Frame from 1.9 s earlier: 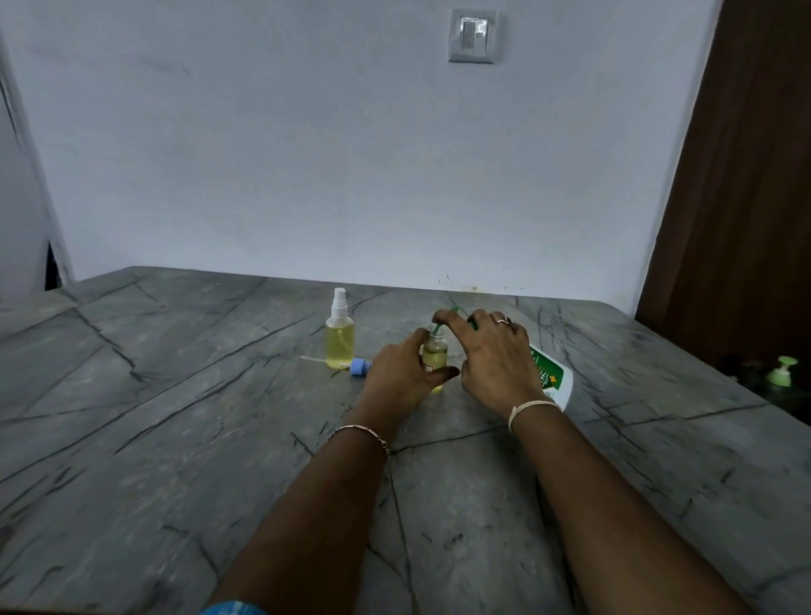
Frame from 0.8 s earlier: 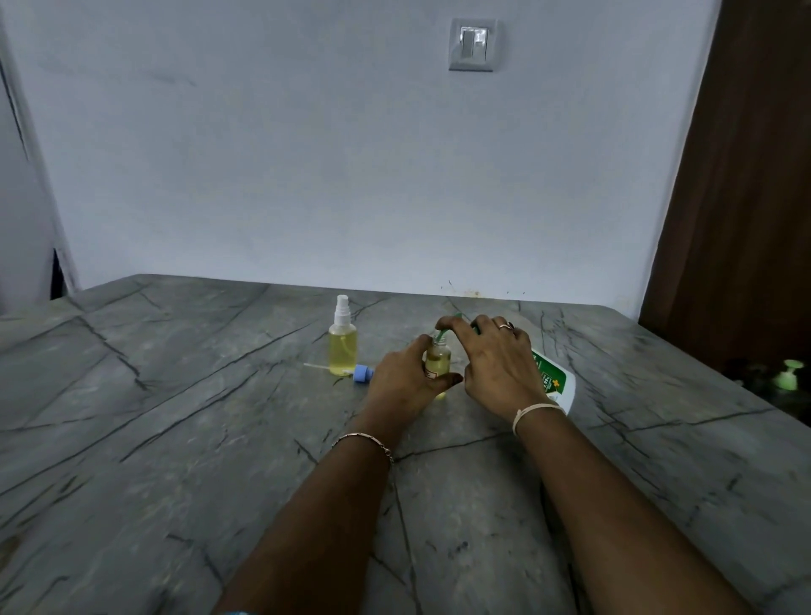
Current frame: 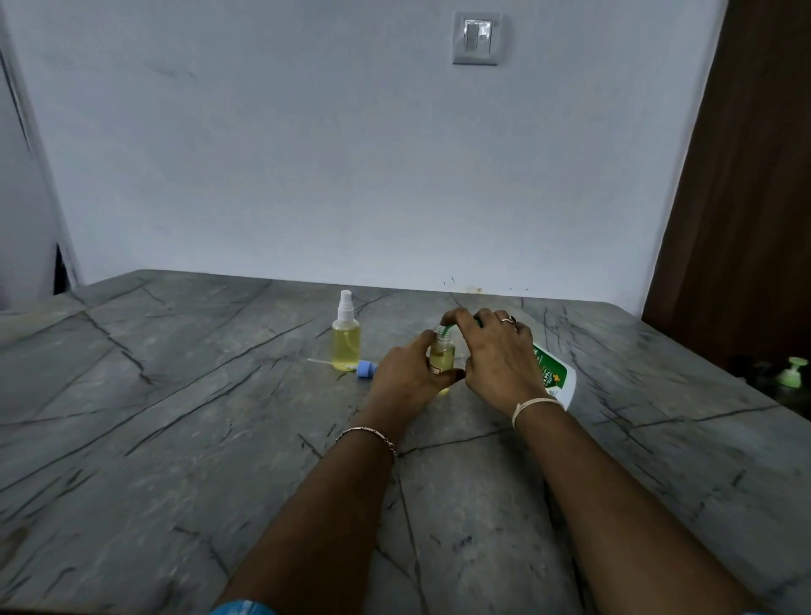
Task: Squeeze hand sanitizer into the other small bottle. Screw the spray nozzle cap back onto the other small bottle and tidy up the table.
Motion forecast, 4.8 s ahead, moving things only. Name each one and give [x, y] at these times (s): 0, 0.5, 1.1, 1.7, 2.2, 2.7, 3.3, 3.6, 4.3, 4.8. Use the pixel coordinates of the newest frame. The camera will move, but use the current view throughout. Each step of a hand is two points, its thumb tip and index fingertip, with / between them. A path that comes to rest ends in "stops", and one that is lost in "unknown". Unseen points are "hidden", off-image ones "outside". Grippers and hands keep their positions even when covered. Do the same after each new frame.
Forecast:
white sanitizer bottle with green pump: [544, 369] [543, 370] [542, 368] [517, 345] [519, 326] [518, 339] stops
small clear bottle for the blue nozzle: [441, 363] [441, 364] [440, 363] [440, 360] [440, 361] [439, 359] [434, 369] [410, 377] [311, 370] [313, 370]
blue spray nozzle cap with tube: [365, 369] [365, 369] [365, 369] [365, 369] [365, 369] [365, 369] [365, 369] [366, 369] [368, 368] [380, 362]
left hand: [464, 366]/[440, 336] [464, 365]/[438, 335] [465, 365]/[438, 333] [465, 366]/[435, 334] [467, 366]/[436, 332] [465, 368]/[435, 333] [455, 385]/[435, 368] [419, 397]/[411, 375] [324, 389]/[318, 360] [320, 390]/[314, 359]
right hand: [468, 363]/[450, 316] [469, 362]/[449, 315] [467, 359]/[447, 311] [478, 345]/[481, 271] [485, 311]/[526, 261] [498, 311]/[531, 276] [481, 304]/[509, 261] [440, 322]/[434, 297] [358, 378]/[369, 358] [373, 375]/[379, 359]

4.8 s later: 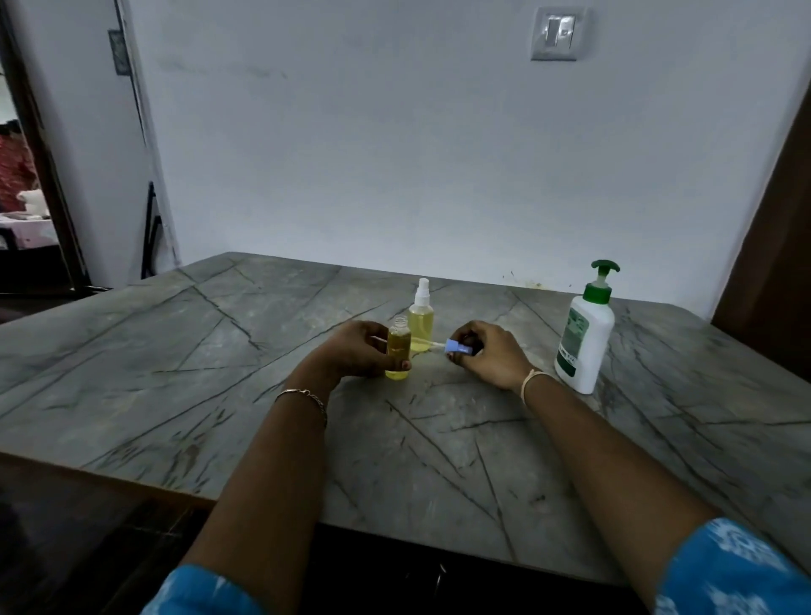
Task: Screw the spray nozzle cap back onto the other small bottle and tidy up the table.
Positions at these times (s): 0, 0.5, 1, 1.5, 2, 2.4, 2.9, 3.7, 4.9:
small clear bottle for the blue nozzle: [398, 349] [437, 355] [472, 349] stops
blue spray nozzle cap with tube: [455, 346] [513, 316] [537, 278] [547, 275] [526, 274] [485, 290] [481, 302] [481, 310] [474, 309]
left hand: [405, 366]/[397, 339] [445, 371]/[437, 352] [485, 364]/[473, 349] [484, 360]/[466, 334] [484, 360]/[467, 335] [492, 345]/[470, 327] [490, 347]/[471, 327] [494, 347]/[481, 329] [490, 342]/[472, 324]
right hand: [448, 357]/[453, 343] [504, 321]/[506, 310] [524, 282]/[521, 280] [533, 283]/[533, 276] [513, 280]/[519, 269] [477, 297]/[484, 284] [479, 311]/[482, 292] [493, 305]/[494, 306] [512, 303]/[503, 290]

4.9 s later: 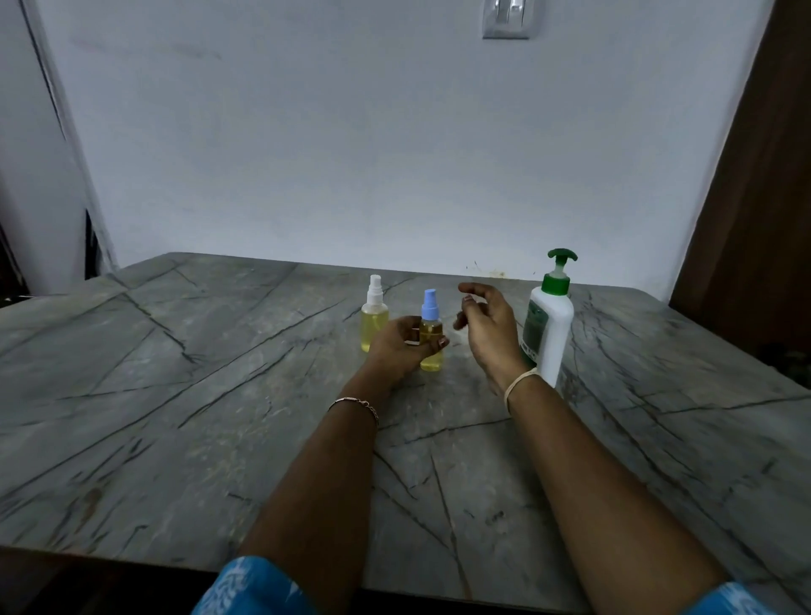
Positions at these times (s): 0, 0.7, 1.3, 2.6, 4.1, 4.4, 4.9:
small clear bottle for the blue nozzle: [431, 345] [436, 348] [439, 348] [442, 342] [444, 335] stops
blue spray nozzle cap with tube: [430, 306] [440, 309] [442, 307] [444, 304] stops
left hand: [448, 340]/[429, 321] [448, 352]/[447, 332] [447, 355]/[448, 330] [442, 347]/[428, 305] [407, 336]/[359, 294] [416, 325]/[356, 279] [451, 370]/[433, 330]
right hand: [468, 297]/[459, 283] [436, 312]/[430, 301] [434, 307]/[445, 311] [437, 328]/[445, 309] [427, 340]/[452, 314] [443, 307]/[461, 299] [526, 338]/[553, 339]

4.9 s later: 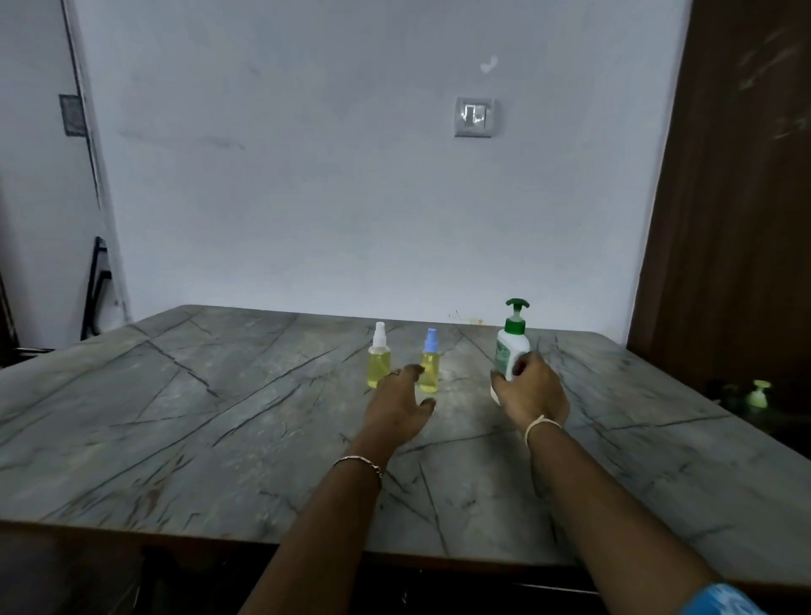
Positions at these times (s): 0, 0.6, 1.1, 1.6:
left hand: [434, 397]/[420, 365] [456, 415]/[453, 402] [485, 397]/[465, 359] [498, 400]/[491, 369]
right hand: [493, 369]/[514, 370] [496, 377]/[513, 364] [510, 383]/[509, 365] [509, 379]/[510, 367]

